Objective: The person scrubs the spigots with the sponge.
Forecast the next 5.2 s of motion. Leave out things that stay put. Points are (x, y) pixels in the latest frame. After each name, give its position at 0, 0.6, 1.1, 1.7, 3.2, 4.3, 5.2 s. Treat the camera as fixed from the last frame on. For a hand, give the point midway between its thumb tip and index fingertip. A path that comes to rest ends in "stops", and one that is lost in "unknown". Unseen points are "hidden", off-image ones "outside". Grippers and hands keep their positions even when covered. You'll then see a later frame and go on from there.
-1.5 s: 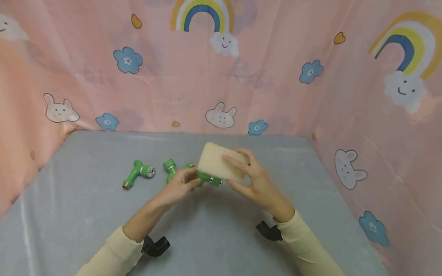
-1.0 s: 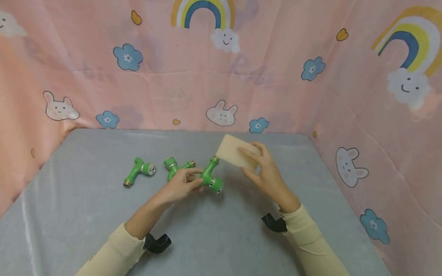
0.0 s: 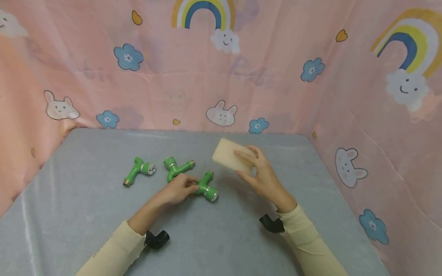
cream rectangular sponge: (233, 156) (231, 159) (231, 158) (231, 158) (228, 159) (213, 168) (236, 158)
green spigot: (176, 169) (176, 169) (176, 169) (178, 169) (179, 169) (192, 168) (193, 168)
left hand: (206, 184) (202, 176) (184, 160) (179, 163) (179, 163) (202, 165) (198, 161)
right hand: (242, 161) (241, 163) (241, 162) (240, 162) (238, 164) (225, 173) (244, 162)

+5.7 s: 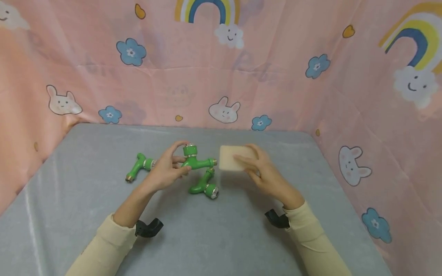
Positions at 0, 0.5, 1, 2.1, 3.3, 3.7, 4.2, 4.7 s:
cream rectangular sponge: (237, 158) (227, 158) (224, 160) (225, 154) (224, 154) (225, 154) (231, 152) (234, 153)
left hand: (197, 154) (204, 156) (204, 156) (200, 151) (211, 157) (208, 162) (205, 163) (204, 162)
right hand: (245, 161) (238, 161) (237, 162) (239, 157) (235, 161) (237, 159) (241, 159) (244, 158)

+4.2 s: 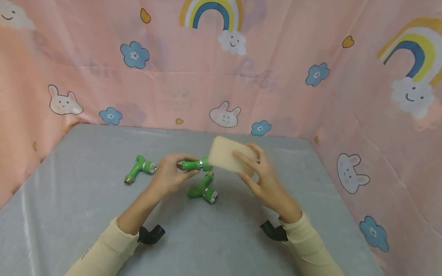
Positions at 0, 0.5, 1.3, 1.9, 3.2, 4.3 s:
cream rectangular sponge: (231, 156) (235, 157) (226, 164) (226, 160) (234, 156) (222, 162)

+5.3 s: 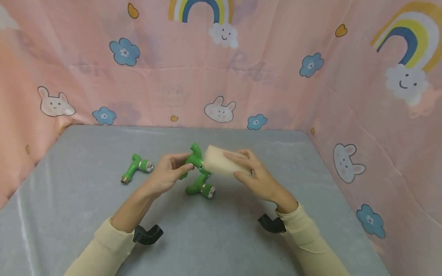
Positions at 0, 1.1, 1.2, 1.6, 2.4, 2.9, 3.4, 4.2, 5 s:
cream rectangular sponge: (224, 162) (220, 157) (216, 161) (234, 152) (235, 157) (222, 163) (229, 152) (223, 153) (220, 164)
green spigot: (195, 159) (193, 162) (191, 169) (197, 163) (198, 164) (197, 161) (195, 159) (206, 174) (193, 171)
left hand: (203, 160) (201, 161) (205, 165) (201, 163) (201, 167) (203, 166) (199, 160) (209, 171) (207, 169)
right hand: (236, 162) (231, 163) (228, 166) (243, 157) (244, 160) (231, 165) (240, 156) (235, 160) (231, 166)

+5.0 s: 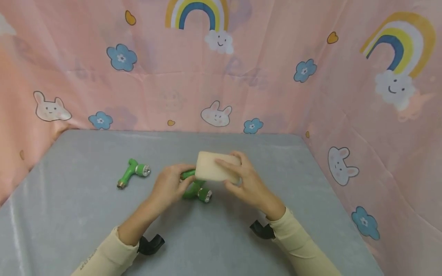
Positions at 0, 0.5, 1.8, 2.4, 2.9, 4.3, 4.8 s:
cream rectangular sponge: (217, 167) (235, 158) (219, 155) (219, 157) (212, 163) (223, 163) (226, 161)
green spigot: (190, 175) (196, 170) (199, 174) (196, 172) (190, 162) (179, 154) (179, 162)
left hand: (204, 173) (199, 172) (202, 173) (208, 175) (204, 167) (187, 160) (187, 169)
right hand: (228, 170) (242, 162) (229, 161) (229, 163) (223, 166) (233, 166) (235, 164)

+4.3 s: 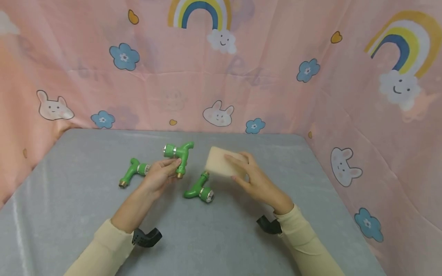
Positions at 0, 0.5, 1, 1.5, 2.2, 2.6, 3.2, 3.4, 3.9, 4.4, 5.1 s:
cream rectangular sponge: (224, 163) (227, 161) (228, 161) (229, 161) (229, 162) (229, 161) (227, 162) (227, 161) (228, 161) (223, 160) (213, 166)
green spigot: (181, 154) (180, 162) (183, 165) (184, 171) stops
green spigot: (135, 169) (135, 169) (135, 169) (135, 169) (135, 169) (135, 169) (135, 169) (135, 169) (136, 170) (156, 158) (195, 179)
left hand: (189, 160) (189, 169) (189, 172) (189, 175) (187, 173) (177, 161) (146, 149) (140, 159) (138, 173) (161, 161) (199, 171)
right hand: (235, 166) (237, 164) (238, 164) (239, 164) (239, 165) (238, 164) (237, 165) (237, 164) (238, 164) (234, 164) (222, 170)

